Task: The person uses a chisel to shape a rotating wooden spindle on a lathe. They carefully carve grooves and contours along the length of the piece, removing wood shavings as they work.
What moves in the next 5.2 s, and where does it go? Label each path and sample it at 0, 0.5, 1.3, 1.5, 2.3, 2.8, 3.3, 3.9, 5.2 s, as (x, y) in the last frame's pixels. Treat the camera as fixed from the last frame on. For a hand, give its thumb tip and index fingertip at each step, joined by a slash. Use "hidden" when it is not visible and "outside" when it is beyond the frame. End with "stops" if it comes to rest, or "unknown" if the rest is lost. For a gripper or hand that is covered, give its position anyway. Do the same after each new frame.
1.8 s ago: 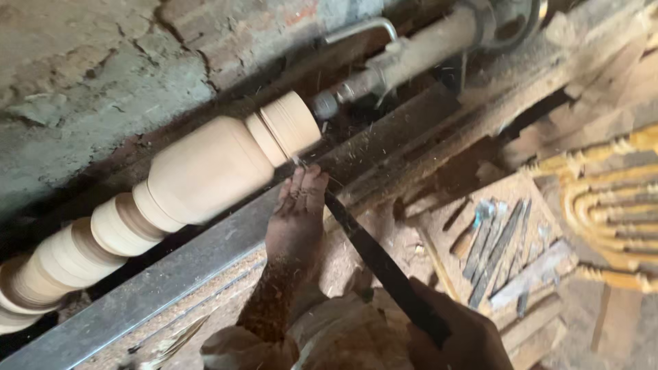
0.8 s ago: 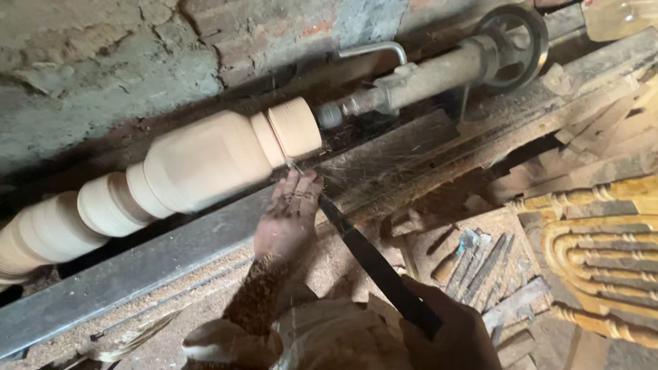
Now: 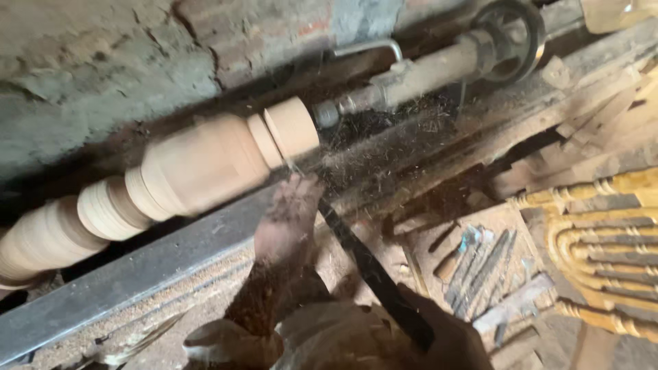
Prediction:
long dark-handled chisel: (361, 256) (358, 255) (362, 252) (359, 251) (357, 254) (357, 262) (360, 246) (365, 251) (364, 242)
left hand: (318, 223)/(323, 180) (296, 216)/(313, 181) (304, 210)/(316, 184) (312, 212)/(316, 182) (300, 202)/(299, 183) (299, 213)/(314, 185) (301, 198)/(316, 173) (301, 213)/(311, 179) (286, 213)/(312, 174)
right hand: (395, 330)/(402, 276) (398, 329)/(403, 282) (404, 328)/(409, 279) (401, 326)/(406, 283) (393, 329)/(400, 284) (392, 338)/(396, 295) (400, 321)/(407, 279) (412, 330)/(416, 288) (405, 308)/(407, 263)

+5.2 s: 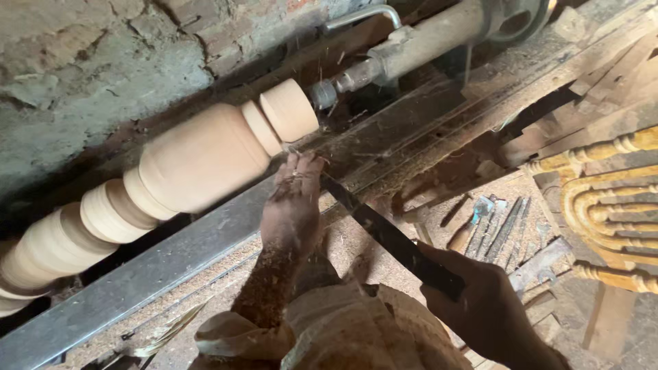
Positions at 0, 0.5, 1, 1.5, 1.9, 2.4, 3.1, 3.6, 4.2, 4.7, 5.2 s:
long dark-handled chisel: (374, 224) (366, 235) (372, 241) (361, 247) (354, 248) (363, 239) (370, 233) (360, 236) (385, 225) (374, 238) (364, 242)
left hand: (292, 201)/(315, 159) (332, 210)/(321, 167) (332, 177)/(334, 158) (328, 184)/(335, 156) (321, 181)/(334, 153) (323, 185)/(335, 150) (319, 188)/(334, 152) (334, 202)/(335, 153) (325, 184)/(337, 151) (320, 190)/(333, 155) (317, 189)/(333, 155)
right hand: (421, 288)/(420, 243) (415, 311)/(418, 264) (396, 321)/(413, 271) (378, 327)/(397, 283) (367, 333)/(388, 287) (388, 327)/(399, 284) (406, 321)/(410, 276) (386, 321)/(396, 268) (428, 302)/(431, 253) (416, 322)/(421, 274) (396, 328)/(405, 275)

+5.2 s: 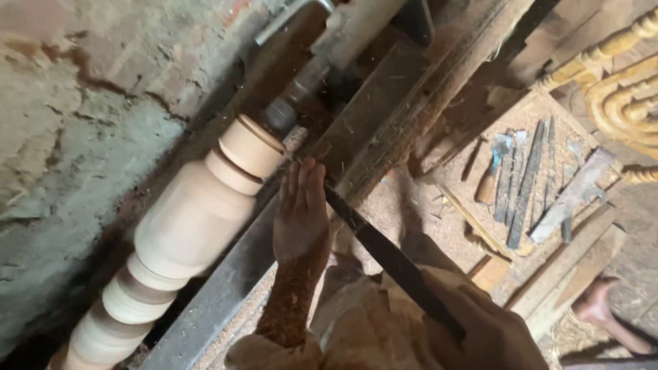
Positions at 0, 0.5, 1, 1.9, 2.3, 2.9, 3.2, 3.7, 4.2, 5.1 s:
long dark-handled chisel: (374, 245) (379, 233) (368, 242) (384, 227) (375, 236) (365, 233) (363, 230) (381, 220) (372, 232) (366, 232)
left hand: (313, 203)/(316, 166) (314, 198)/(313, 162) (313, 203)/(310, 166) (311, 199)/(312, 162) (312, 199)/(313, 167) (306, 192)/(308, 163) (303, 193)/(307, 162) (307, 193)/(310, 165) (307, 195)/(308, 165) (349, 181)/(331, 178)
right hand: (431, 322)/(426, 267) (441, 303)/(431, 258) (421, 315)/(422, 267) (453, 304)/(435, 244) (439, 310)/(431, 256) (421, 310)/(418, 260) (414, 307)/(411, 254) (452, 285)/(436, 234) (431, 303)/(426, 256) (416, 308)/(411, 262)

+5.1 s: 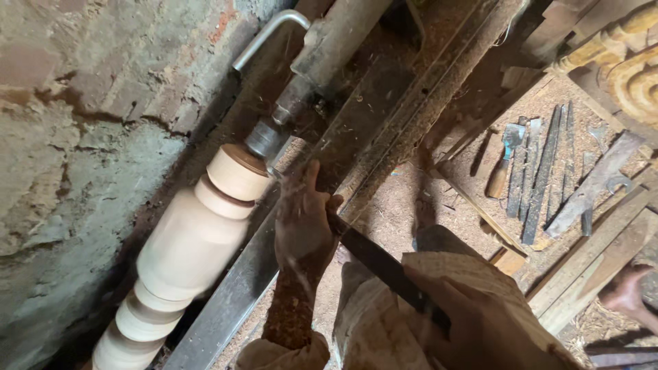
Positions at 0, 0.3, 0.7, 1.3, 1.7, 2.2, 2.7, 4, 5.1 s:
long dark-handled chisel: (360, 247) (363, 243) (381, 225) (396, 195) (380, 223) (397, 191) (397, 217) (378, 251) (342, 271)
left hand: (341, 196)/(323, 195) (338, 194)/(323, 196) (316, 209)/(319, 176) (312, 203)/(312, 173) (309, 201)/(310, 174) (308, 203)/(311, 173) (307, 195)/(308, 172) (309, 212)/(305, 188) (296, 218)/(298, 198)
right hand: (412, 321)/(408, 273) (420, 313)/(414, 264) (452, 280)/(430, 235) (490, 227)/(464, 191) (464, 278)/(444, 239) (489, 219)/(463, 181) (478, 264)/(458, 217) (457, 327)/(435, 275) (392, 354)/(387, 299)

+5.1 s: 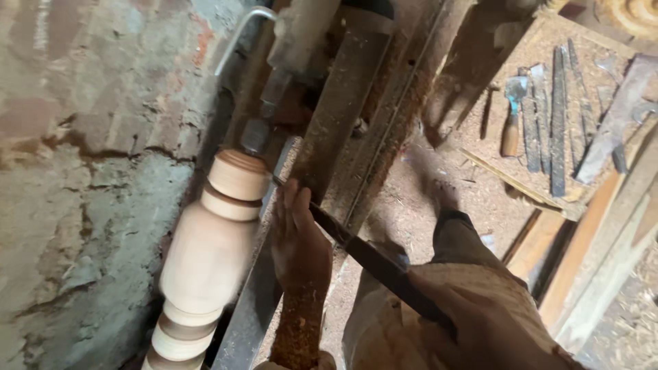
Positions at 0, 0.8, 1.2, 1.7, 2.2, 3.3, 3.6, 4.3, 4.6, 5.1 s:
long dark-handled chisel: (363, 254) (362, 250) (366, 240) (371, 238) (373, 230) (373, 221) (374, 229) (358, 261) (354, 262) (390, 248)
left hand: (306, 211)/(303, 190) (302, 206)/(297, 181) (307, 203)/(300, 182) (309, 203)/(301, 180) (308, 202)/(302, 176) (305, 207)/(298, 173) (313, 199)/(303, 178) (310, 216)/(305, 192) (307, 216)/(303, 193) (316, 225)/(308, 193)
right hand: (433, 330)/(415, 274) (431, 322)/(412, 273) (444, 308)/(421, 262) (451, 306)/(428, 255) (447, 290)/(431, 244) (453, 279)/(430, 236) (449, 292)/(429, 243) (416, 341)/(404, 285) (416, 342)/(403, 286) (458, 311)/(444, 256)

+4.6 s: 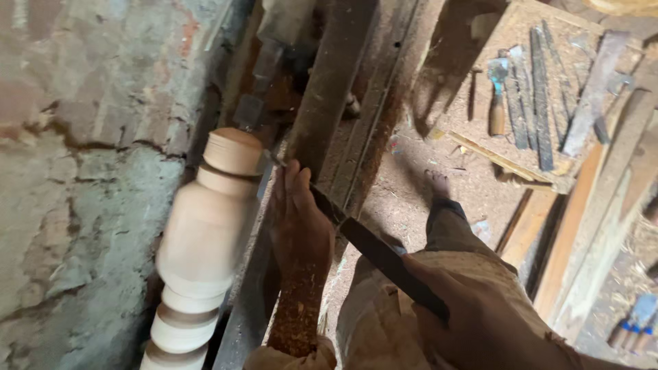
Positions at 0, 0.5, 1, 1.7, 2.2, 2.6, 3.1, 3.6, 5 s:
long dark-handled chisel: (357, 235) (392, 218) (399, 182) (393, 162) (398, 164) (394, 173) (395, 173) (390, 170) (399, 201)
left hand: (306, 194)/(301, 169) (315, 203)/(305, 169) (312, 199)/(303, 159) (310, 185)/(304, 156) (316, 187)/(308, 157) (309, 196)/(301, 159) (313, 189)/(304, 160) (310, 206)/(304, 153) (315, 203)/(301, 180)
right hand: (425, 312)/(408, 257) (466, 274)/(446, 222) (495, 213)/(473, 173) (492, 177)/(478, 143) (488, 175)/(469, 139) (479, 193)/(458, 154) (481, 187)/(463, 153) (481, 185)/(460, 145) (501, 235)/(478, 189)

